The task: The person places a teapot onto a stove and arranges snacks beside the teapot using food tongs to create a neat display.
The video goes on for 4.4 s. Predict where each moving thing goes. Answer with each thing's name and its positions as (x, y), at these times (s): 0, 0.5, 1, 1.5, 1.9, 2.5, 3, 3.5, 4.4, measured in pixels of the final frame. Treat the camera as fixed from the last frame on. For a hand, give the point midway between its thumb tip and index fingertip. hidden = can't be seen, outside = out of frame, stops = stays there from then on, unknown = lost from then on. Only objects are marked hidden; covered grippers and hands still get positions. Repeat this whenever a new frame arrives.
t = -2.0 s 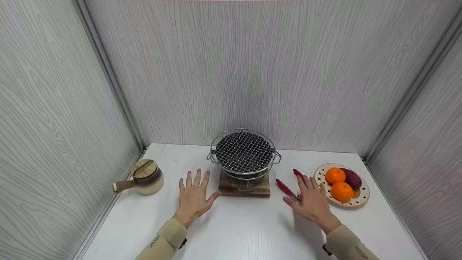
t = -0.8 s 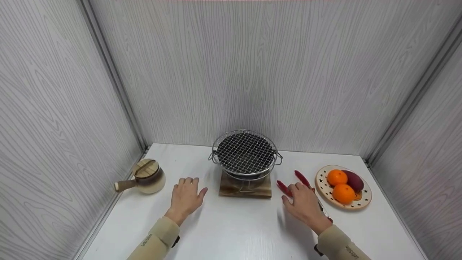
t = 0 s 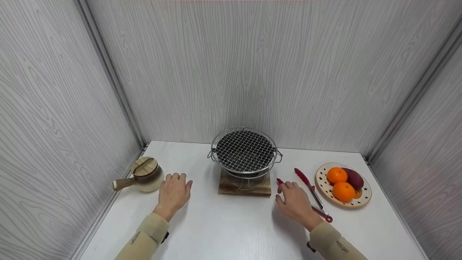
left hand: (185, 177) (175, 176) (165, 174) (149, 172) (142, 175) (134, 178) (131, 180) (128, 182) (127, 179)
right hand: (275, 190) (270, 190) (265, 190) (262, 189) (259, 189) (257, 187) stops

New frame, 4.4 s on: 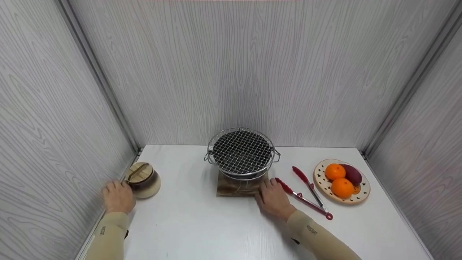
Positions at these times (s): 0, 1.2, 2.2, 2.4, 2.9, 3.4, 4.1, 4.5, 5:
ceramic teapot with wooden lid: (143, 181) (143, 180) (148, 174) (148, 171) (150, 164) (155, 159) (167, 153) (172, 149) (178, 139)
left hand: (122, 187) (123, 189) (124, 181) (124, 180) (128, 173) (132, 168) (143, 161) (147, 155) (154, 148)

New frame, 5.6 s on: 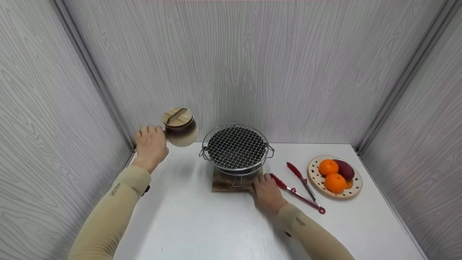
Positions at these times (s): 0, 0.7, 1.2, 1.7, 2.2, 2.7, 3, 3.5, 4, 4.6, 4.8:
ceramic teapot with wooden lid: (180, 127) (193, 122) (201, 121) (212, 123) (221, 125) (227, 128) stops
left hand: (157, 135) (171, 129) (179, 128) (190, 128) (199, 128) (205, 131) (205, 131) (204, 133) (202, 130) (199, 129) (197, 132)
right hand: (249, 180) (249, 181) (249, 181) (249, 180) (249, 180) (250, 181) (249, 180) (249, 181) (250, 184) (257, 186) (259, 185)

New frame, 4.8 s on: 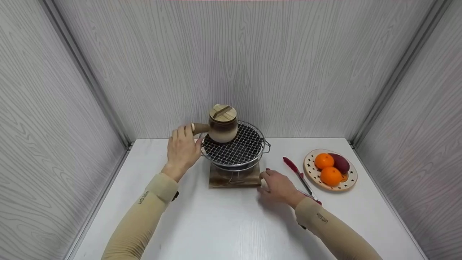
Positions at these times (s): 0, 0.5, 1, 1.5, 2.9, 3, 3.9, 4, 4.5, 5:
left hand: (193, 128) (182, 136) (184, 145) (194, 160) (226, 172) stops
right hand: (256, 180) (264, 177) (274, 173) (283, 174) (289, 176) stops

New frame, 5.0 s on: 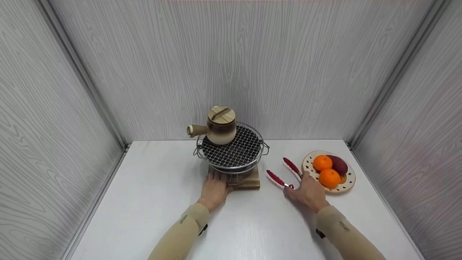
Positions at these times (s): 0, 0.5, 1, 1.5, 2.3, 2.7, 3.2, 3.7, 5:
red-tipped food tongs: (297, 183) (299, 182) (303, 181) (310, 180) (327, 179) (333, 181) (340, 184) (344, 188) (346, 194)
right hand: (290, 179) (292, 178) (296, 177) (303, 177) (319, 176) (326, 177) (334, 180) (339, 185) (341, 192)

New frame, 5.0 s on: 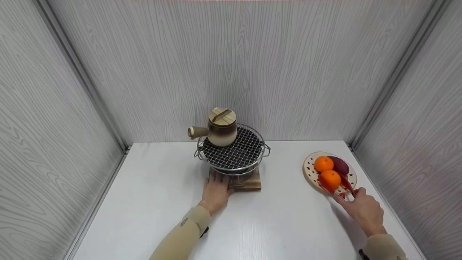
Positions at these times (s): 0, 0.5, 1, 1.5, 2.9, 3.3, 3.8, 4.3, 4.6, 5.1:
red-tipped food tongs: (348, 195) (347, 195) (347, 194) (344, 188) (330, 175) (322, 169) (314, 162) (307, 156) (302, 152) (293, 148)
orange mandarin: (330, 180) (329, 180) (329, 178) (324, 172) (309, 158) (301, 152) (294, 147) (286, 142) (281, 140) (272, 136)
right hand: (342, 193) (342, 192) (342, 191) (339, 184) (324, 172) (316, 164) (310, 161) (302, 155) (297, 153) (288, 148)

